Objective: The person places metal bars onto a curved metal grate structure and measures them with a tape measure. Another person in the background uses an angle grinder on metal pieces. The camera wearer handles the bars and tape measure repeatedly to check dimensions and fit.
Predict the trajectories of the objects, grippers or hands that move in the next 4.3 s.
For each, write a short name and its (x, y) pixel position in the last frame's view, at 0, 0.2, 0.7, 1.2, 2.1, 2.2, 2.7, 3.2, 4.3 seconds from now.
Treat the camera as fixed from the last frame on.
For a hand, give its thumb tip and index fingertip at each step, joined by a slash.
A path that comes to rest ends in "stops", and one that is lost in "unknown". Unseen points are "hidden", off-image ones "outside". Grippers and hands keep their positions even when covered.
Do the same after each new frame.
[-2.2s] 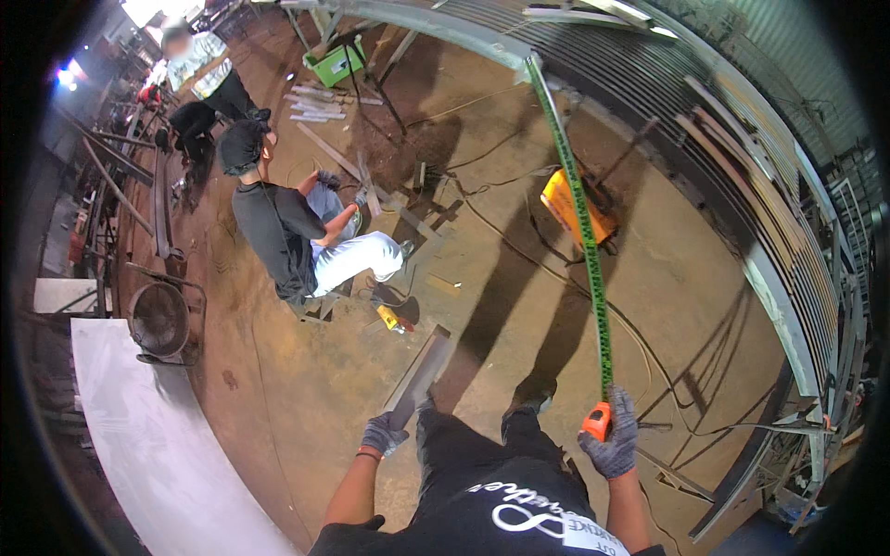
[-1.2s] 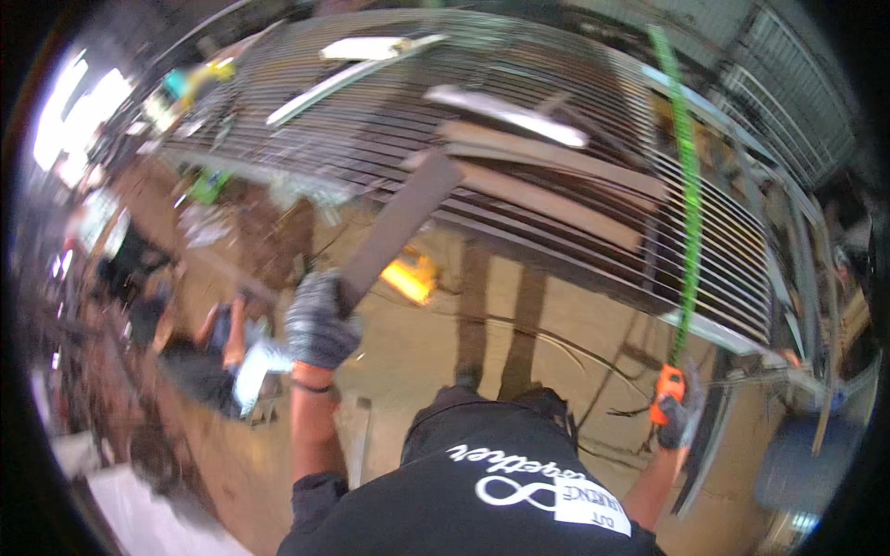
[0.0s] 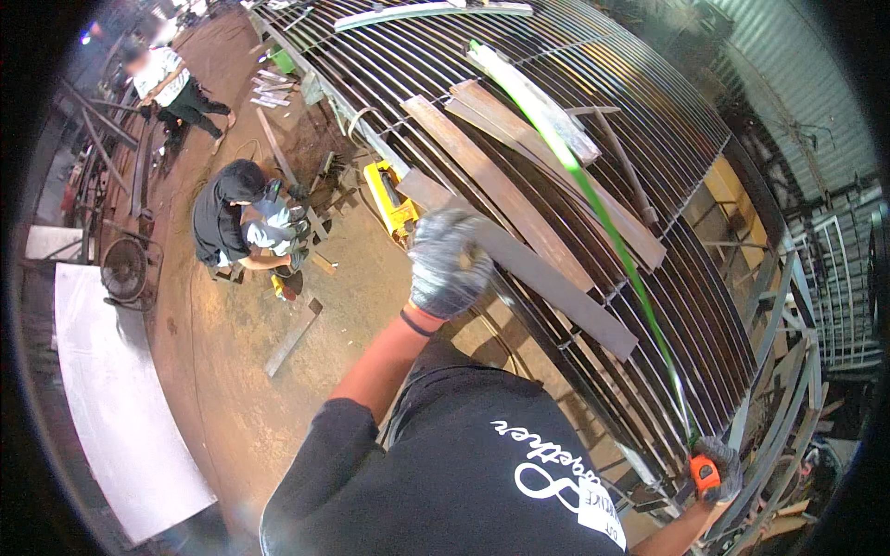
orange tape measure with green blade: (705, 474) (705, 462) (703, 438) (704, 431) (707, 427) (707, 426) (702, 421) (698, 415) (694, 447)
dark flat steel bar: (517, 259) (513, 257) (524, 257) (521, 252) (523, 253) (523, 253) (524, 254) (546, 280) (623, 344)
left hand: (476, 248)/(477, 223) (417, 211)/(422, 207) (397, 196)/(420, 194) (397, 190)/(412, 194) (401, 187)/(414, 193) (401, 186)/(410, 189) (411, 187)/(394, 174) (468, 230)/(466, 218) (603, 346)/(629, 332)
right hand: (705, 477)/(703, 445) (703, 486)/(704, 439) (701, 465)/(695, 418) (701, 458)/(696, 410) (707, 455)/(698, 407) (706, 454)/(697, 406) (698, 445)/(693, 401) (694, 439)/(690, 394) (688, 439)/(690, 406)

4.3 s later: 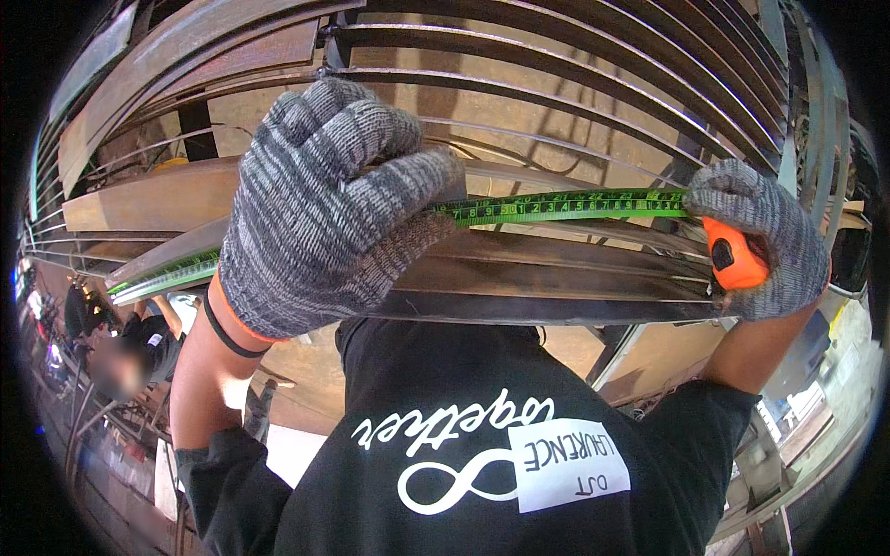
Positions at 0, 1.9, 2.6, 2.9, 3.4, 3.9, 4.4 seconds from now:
dark flat steel bar: (452, 192) (235, 225) (309, 142) (275, 132) (552, 71) outside outside
left hand: (413, 225)/(440, 165) (193, 264)/(191, 218) (269, 211)/(252, 188) (361, 116)/(356, 105) (538, 86)/(434, 84) unknown

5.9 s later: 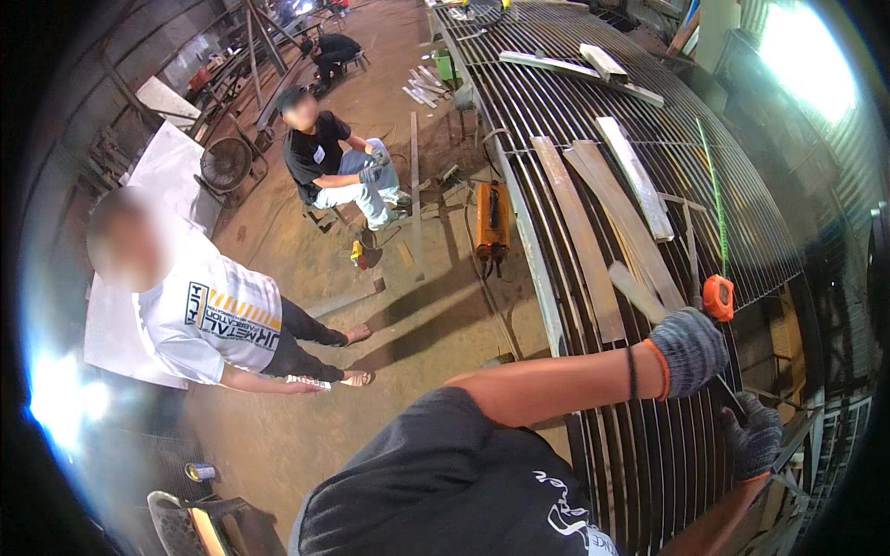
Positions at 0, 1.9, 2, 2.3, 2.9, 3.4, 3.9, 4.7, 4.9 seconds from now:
dark flat steel bar: (709, 378) (748, 404) (746, 402) (739, 405) (733, 404) (734, 399) stops
left hand: (688, 362)/(687, 362) (736, 383)/(729, 350) (746, 389)/(737, 355) (742, 397)/(728, 369) (740, 394)/(723, 365) (739, 389)/(722, 361) (738, 384)/(723, 356) stops
right hand: (723, 411)/(741, 399) (744, 404)/(733, 434) (753, 412)/(738, 444) (746, 412)/(736, 443) (745, 410)/(735, 440) (746, 410)/(736, 432) stops

